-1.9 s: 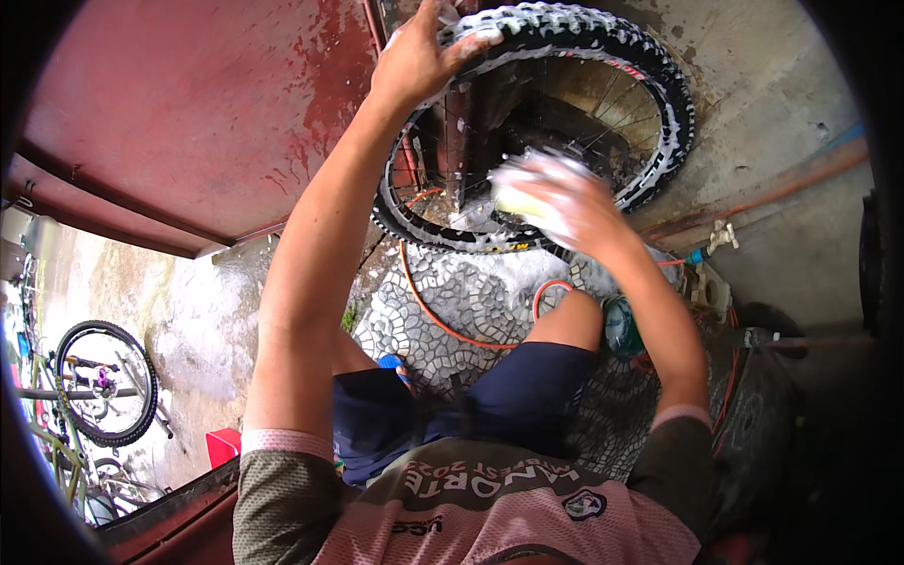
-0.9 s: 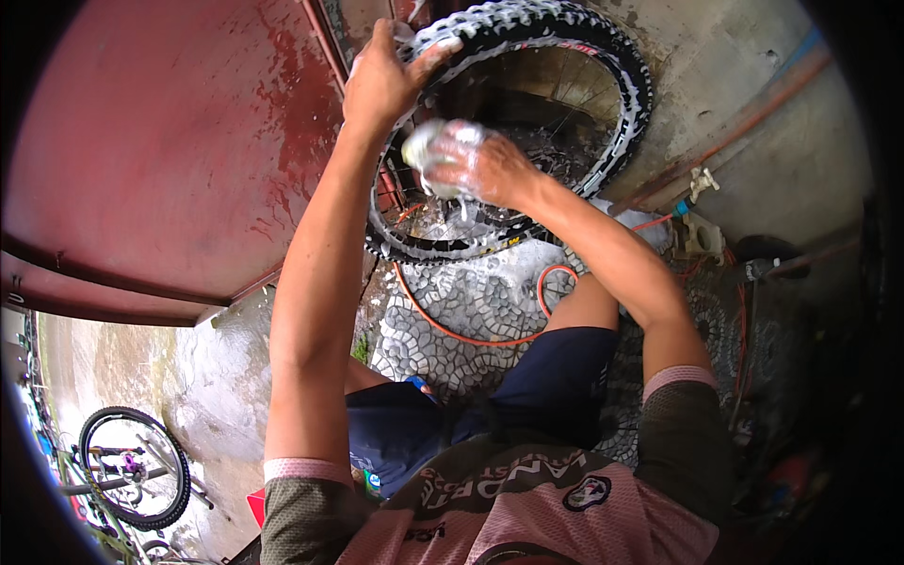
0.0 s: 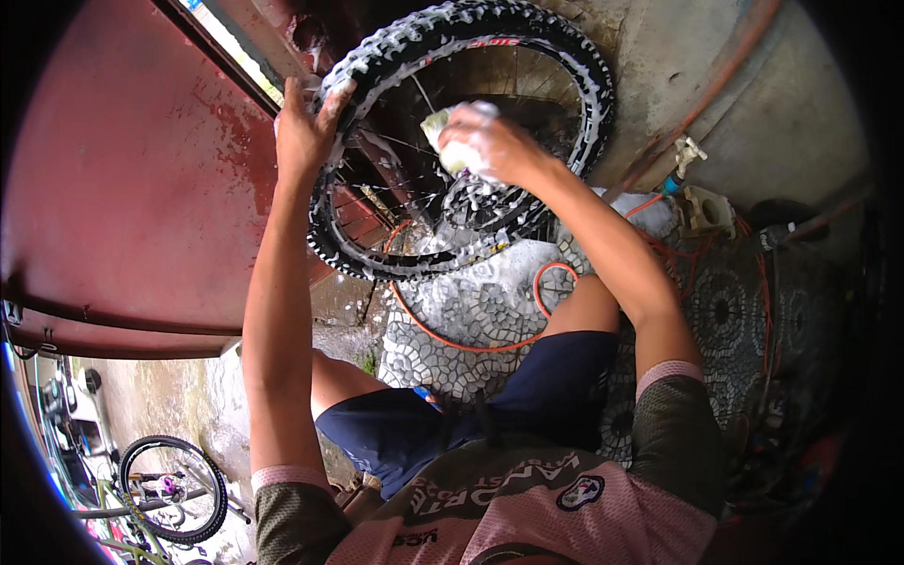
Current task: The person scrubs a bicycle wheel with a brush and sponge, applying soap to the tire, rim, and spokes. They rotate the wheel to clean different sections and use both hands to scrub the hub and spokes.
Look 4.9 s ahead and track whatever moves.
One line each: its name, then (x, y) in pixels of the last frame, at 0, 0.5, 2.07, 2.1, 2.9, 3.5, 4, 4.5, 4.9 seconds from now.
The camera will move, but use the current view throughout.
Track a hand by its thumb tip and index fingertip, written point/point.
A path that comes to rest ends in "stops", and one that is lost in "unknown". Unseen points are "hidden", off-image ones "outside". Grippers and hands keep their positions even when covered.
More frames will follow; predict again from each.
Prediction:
soapy black bicycle wheel: (460, 144) (470, 144) (472, 155) (481, 151) (457, 151) (444, 151) (442, 148) (457, 153) (468, 157)
soapy yellow sponge: (455, 137) (509, 71) (577, 182) (601, 180) (512, 231) (477, 245) (399, 249) (410, 264) (632, 276)
left hand: (350, 87)/(318, 83) (344, 86)/(315, 82) (336, 87)/(313, 83) (342, 84)/(320, 79) (337, 88)/(310, 83) (342, 88)/(315, 80) (337, 96)/(303, 72) (336, 87)/(311, 78) (321, 83)/(303, 76)
right hand: (474, 141)/(449, 129) (505, 97)/(500, 61) (566, 181)/(569, 172) (583, 177)/(588, 170) (513, 224)/(516, 214) (466, 240)/(486, 224) (402, 237)/(408, 233) (422, 274)/(423, 253) (630, 279)/(636, 271)

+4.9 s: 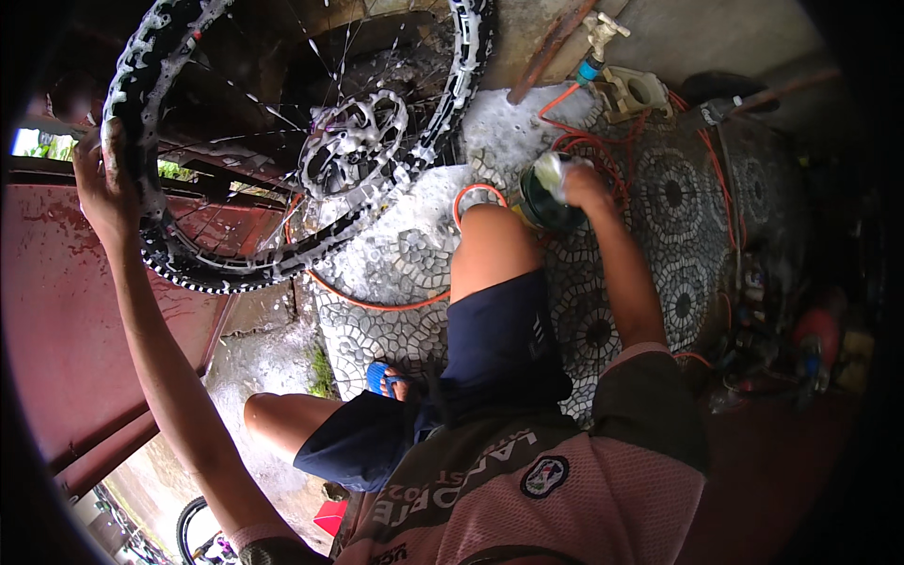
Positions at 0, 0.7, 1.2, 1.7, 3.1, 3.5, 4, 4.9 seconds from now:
soapy black bicycle wheel: (304, 120) (284, 89) (296, 107) (280, 106) (284, 88) (280, 89) (282, 92) (288, 92)
blue scrub brush: hidden hidden hidden (565, 77) outside outside (460, 105) (451, 136)
left hand: (107, 137)/(98, 136) (117, 138)/(101, 144) (118, 133)/(103, 136) (141, 147)/(104, 147) (157, 157)/(116, 153) (154, 159)/(111, 161) (146, 166)/(108, 160) (131, 183)/(99, 172)
right hand: (552, 180)/(557, 169) (535, 206)/(535, 195) (548, 207)/(548, 190) (534, 75)/(549, 61) outside outside (482, 74)/(484, 72) (452, 118)/(448, 124)

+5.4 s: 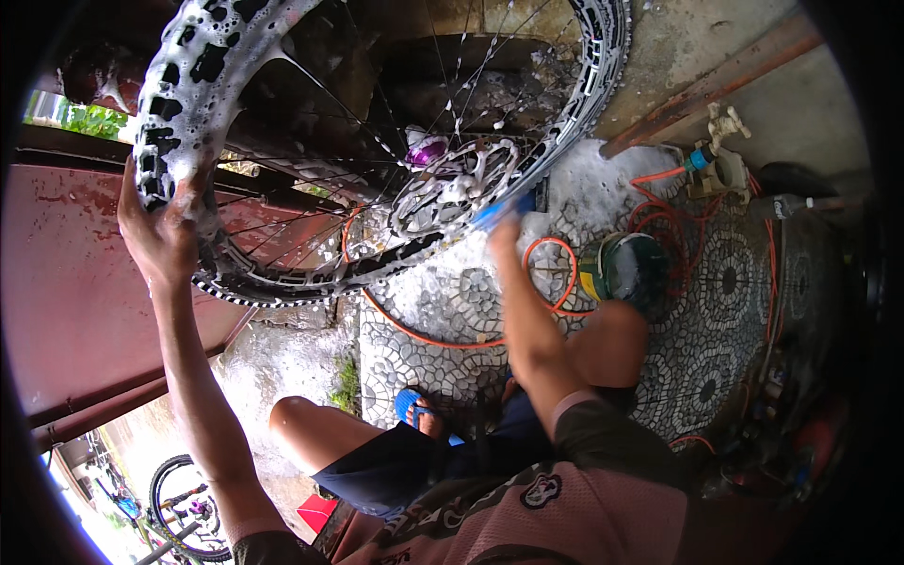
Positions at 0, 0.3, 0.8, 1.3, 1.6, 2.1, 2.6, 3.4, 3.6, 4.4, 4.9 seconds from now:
soapy black bicycle wheel: (388, 116) (327, 172) (334, 166) (317, 188) (312, 188) (304, 190) (298, 192) (289, 202) (283, 208) (306, 187) (293, 208)
blue scrub brush: (501, 212) (490, 166) (417, 269) (344, 325) (265, 347) (255, 312) (240, 312) (251, 320) (230, 237) (266, 339) (226, 303)
left hand: (180, 209)/(143, 181) (169, 237)/(131, 215) (184, 204)/(140, 187) (187, 188)/(150, 175) (192, 210)/(149, 201) (165, 183)/(166, 158) (178, 171)/(185, 140) (170, 158)/(182, 157) (169, 175)/(180, 174) (176, 145)/(190, 146) (162, 160)/(178, 147)
right hand: (480, 196)/(479, 197) (478, 172)/(485, 171) (404, 265)/(403, 261) (342, 313)/(338, 303) (277, 346)/(273, 325) (264, 312)/(252, 304) (241, 308)/(241, 300) (249, 306)/(246, 292) (223, 271)/(234, 255) (270, 313)/(264, 305) (237, 286)/(241, 283)

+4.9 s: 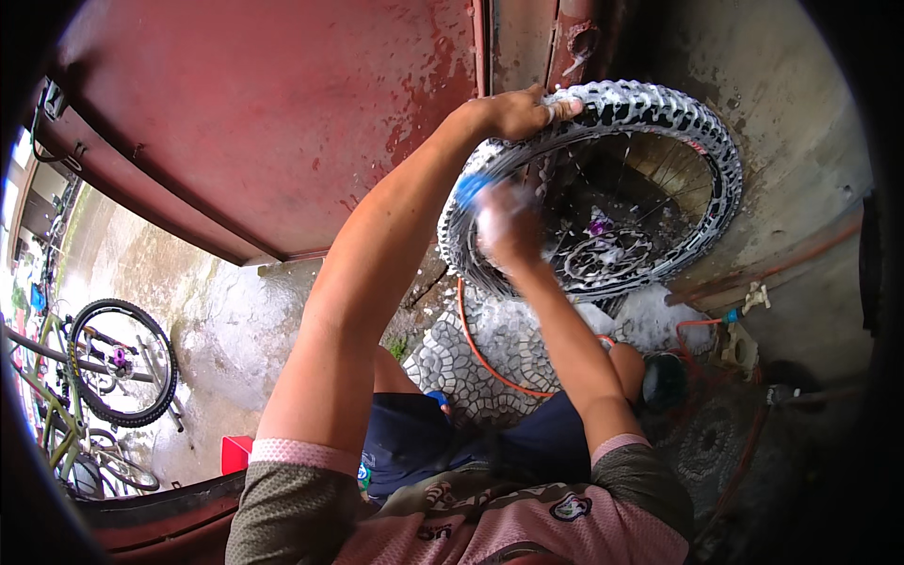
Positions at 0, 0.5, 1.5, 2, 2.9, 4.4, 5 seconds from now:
soapy black bicycle wheel: (590, 192) (600, 194) (640, 229) (644, 226) (633, 230) (636, 224) (632, 205)
blue scrub brush: (476, 192) (652, 116) (769, 198) (750, 173) (760, 158) (640, 205) (657, 174)
left hand: (581, 99)/(541, 90) (478, 195)/(450, 161) (620, 167)/(599, 108) (623, 151)/(603, 96) (514, 245)/(490, 196) (620, 285)/(593, 219) (639, 250)/(610, 199)
right hand: (500, 191)/(501, 193) (632, 117)/(636, 125) (753, 145)/(752, 153) (745, 134)/(739, 151) (748, 134)/(756, 134) (653, 175)/(653, 205) (655, 152)/(651, 192)

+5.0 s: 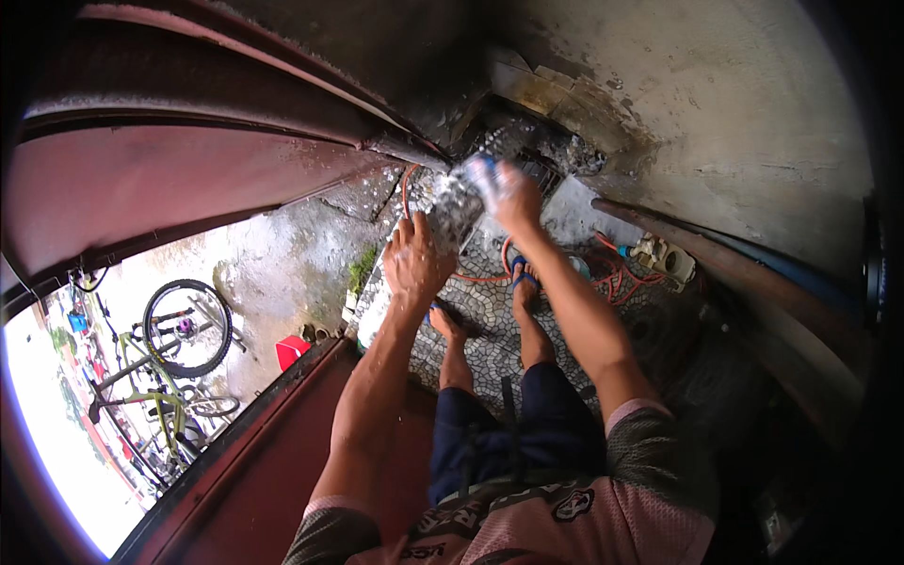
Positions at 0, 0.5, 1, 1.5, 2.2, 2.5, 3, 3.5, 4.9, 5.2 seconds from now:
soapy black bicycle wheel: (446, 219) (435, 220) (431, 231) (444, 237) (437, 244) (427, 221) (418, 205) (431, 195) (437, 236) (433, 220)
blue scrub brush: (484, 178) (466, 185) (437, 194) (433, 208) (428, 205) (465, 173) (448, 154) (450, 161) (444, 185) (481, 149)
left hand: (447, 251)/(422, 224) (439, 247)/(413, 217) (441, 253)/(416, 226) (420, 298)/(398, 269) (430, 284)/(402, 247) (411, 276)/(382, 235) (416, 246)/(381, 198) (434, 225)/(403, 169) (429, 282)/(403, 254) (414, 281)/(391, 247)
right hand: (474, 170)/(487, 186) (461, 179)/(482, 176) (439, 190)/(462, 183) (419, 211)/(446, 206) (417, 218)/(442, 209) (447, 170)/(462, 176) (457, 147)/(458, 146) (443, 158)/(450, 159) (441, 192)/(456, 187) (466, 138)/(483, 157)

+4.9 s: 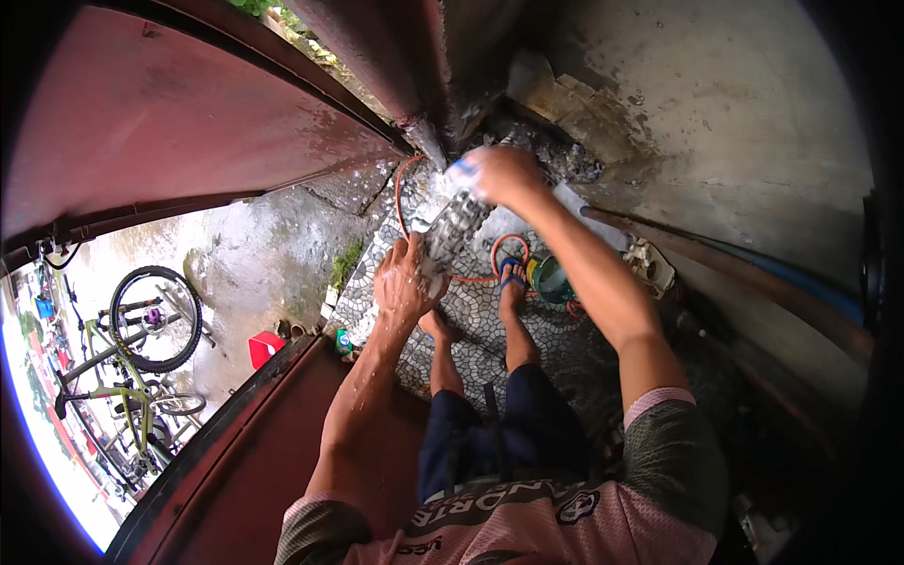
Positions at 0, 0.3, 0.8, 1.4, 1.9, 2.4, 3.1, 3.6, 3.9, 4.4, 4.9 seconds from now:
soapy black bicycle wheel: (455, 223) (452, 206) (435, 189) (442, 177) (455, 172) (464, 172) (460, 216) (457, 225) (450, 227) (432, 189) (440, 191)
blue scrub brush: (465, 172) (503, 142) (468, 138) (481, 126) (491, 159) (490, 176) (483, 150) (436, 206) (444, 187) (413, 205) (502, 148)
left hand: (443, 269)/(418, 239) (428, 268)/(406, 231) (426, 236)/(394, 193) (441, 221)/(405, 176) (460, 208)/(425, 157) (466, 205)/(432, 153) (433, 282)/(410, 254) (437, 283)/(413, 249) (426, 288)/(401, 253) (406, 264)/(371, 229) (410, 257)/(380, 219)
right hand: (462, 179)/(475, 176) (490, 129)/(503, 150) (462, 133)/(477, 150) (482, 124)/(490, 116) (479, 152)/(478, 142) (481, 174)/(485, 173) (472, 151)/(493, 146) (443, 198)/(446, 185) (445, 191)/(458, 176) (405, 208)/(418, 199) (501, 141)/(504, 152)

